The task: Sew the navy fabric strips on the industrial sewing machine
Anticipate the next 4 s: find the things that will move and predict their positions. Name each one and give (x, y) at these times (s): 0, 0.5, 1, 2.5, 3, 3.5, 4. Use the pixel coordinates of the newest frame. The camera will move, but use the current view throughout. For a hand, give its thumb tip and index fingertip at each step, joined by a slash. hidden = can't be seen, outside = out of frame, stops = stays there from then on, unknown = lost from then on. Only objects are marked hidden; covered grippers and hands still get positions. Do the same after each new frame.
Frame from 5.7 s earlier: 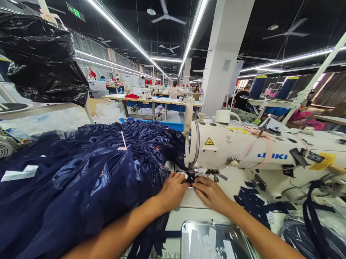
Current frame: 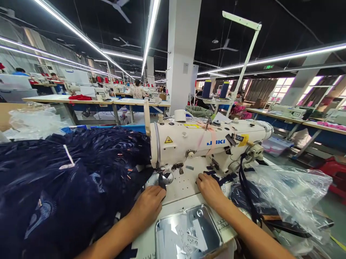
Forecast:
navy fabric strip: (162, 184) (155, 192) (156, 193) (158, 189) (160, 185) (160, 182) (161, 182)
small navy fabric tab: (198, 180) (175, 182) (168, 189) (164, 185) (163, 182) stops
left hand: (156, 200)/(163, 203) (155, 212)/(164, 205) (156, 213)/(164, 205) (155, 210)/(164, 204) (161, 204)/(166, 199) (163, 199)/(166, 194) (161, 198)/(167, 190)
right hand: (201, 183)/(198, 185) (178, 182)/(176, 186) (172, 191)/(168, 195) (169, 190)/(164, 194) (171, 185)/(164, 185) (172, 185)/(164, 183) (171, 184)/(163, 181)

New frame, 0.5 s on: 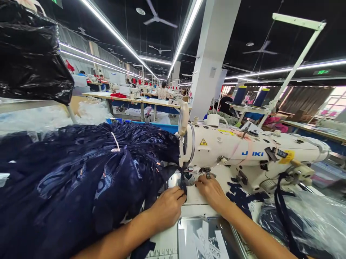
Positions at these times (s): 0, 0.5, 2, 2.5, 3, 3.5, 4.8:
navy fabric strip: (183, 187) (182, 188) (185, 185) (186, 182) stops
small navy fabric tab: (197, 183) (191, 188) (186, 183) (186, 180) stops
left hand: (178, 206)/(186, 202) (179, 207)/(187, 202) (179, 204)/(187, 201) (183, 201)/(188, 197) (185, 196)/(188, 192) (183, 194)/(189, 189) (175, 196)/(185, 189)
right hand: (200, 184)/(198, 187) (195, 191)/(191, 193) (191, 189)/(186, 191) (194, 185)/(186, 183) (194, 185)/(186, 181) (194, 184)/(186, 179) (191, 188)/(185, 188)

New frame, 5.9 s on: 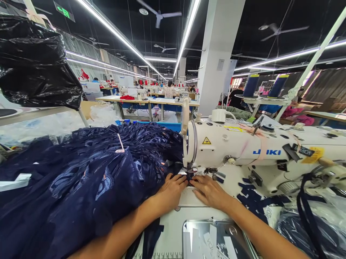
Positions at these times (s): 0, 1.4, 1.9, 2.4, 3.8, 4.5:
bundle of navy lace garments: (85, 183) (85, 187) (89, 183) (90, 185) (78, 189) (84, 187)
navy fabric strip: hidden (163, 220) (163, 220) (163, 220) (163, 220) (178, 220)
left hand: (178, 194)/(188, 184) (178, 185)/(186, 174) (178, 181)/(187, 174) (179, 179)/(187, 173) (161, 187)/(170, 182) (165, 201)/(169, 202)
right hand: (195, 189)/(190, 183) (196, 181)/(195, 180) (194, 180)/(194, 183) (195, 179)/(193, 178) (199, 179)/(196, 178) (245, 198)/(239, 196)

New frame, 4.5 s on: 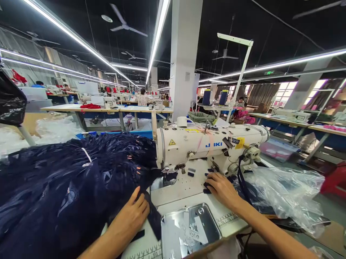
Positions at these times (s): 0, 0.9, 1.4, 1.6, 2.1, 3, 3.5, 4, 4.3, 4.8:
navy fabric strip: (153, 216) (166, 181) (163, 187) (161, 188) (162, 186) (162, 183) (164, 181) stops
small navy fabric tab: (207, 185) (181, 187) (171, 184) (168, 185) (168, 184) stops
left hand: (142, 207)/(147, 208) (167, 190)/(167, 197) (164, 208)/(168, 200) (163, 208)/(168, 202) (165, 206)/(167, 203) (164, 205)/(168, 200) (165, 200)/(170, 196) (166, 197)/(171, 192) (167, 194)/(170, 191) (167, 195)/(169, 197)
right hand: (209, 185)/(204, 185) (184, 189)/(183, 193) (173, 187)/(173, 193) (170, 187)/(169, 192) (171, 185)/(171, 190) (173, 189)/(167, 190) (175, 184)/(168, 184) (178, 183)/(168, 181) (177, 181)/(168, 180) (176, 182)/(170, 181)

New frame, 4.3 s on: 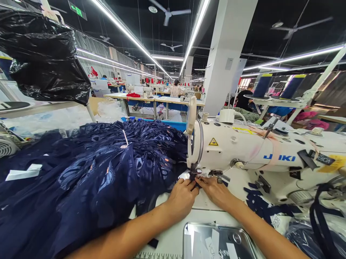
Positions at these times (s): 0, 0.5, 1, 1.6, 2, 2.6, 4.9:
bundle of navy lace garments: (91, 181) (91, 181) (87, 175) (89, 172) (89, 174) (97, 165) (97, 165)
navy fabric strip: (194, 180) (194, 182) (186, 177) (181, 157) (180, 160) hidden hidden
left hand: (194, 194)/(197, 191) (194, 196)/(196, 198) (180, 178)/(187, 171) (175, 160)/(178, 153) (173, 164)/(178, 157) (172, 181)/(180, 179) (163, 123)/(166, 125)
right hand: (207, 184)/(196, 179) (205, 184)/(197, 180) (211, 180)/(206, 182) (212, 179)/(208, 181) (213, 180)/(206, 180) (211, 181)/(205, 180) (205, 176)/(203, 175)

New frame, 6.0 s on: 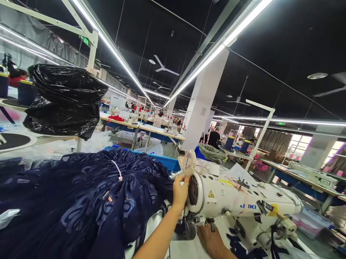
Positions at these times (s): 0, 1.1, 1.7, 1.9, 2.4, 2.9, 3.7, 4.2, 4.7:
left hand: (189, 176)/(190, 183) (186, 180)/(190, 189) (179, 177)/(180, 178) (170, 171)/(174, 174) (190, 182)/(193, 194) (191, 185)/(193, 188) (191, 181)/(189, 182) (189, 184)/(193, 184) (189, 187)/(193, 196)

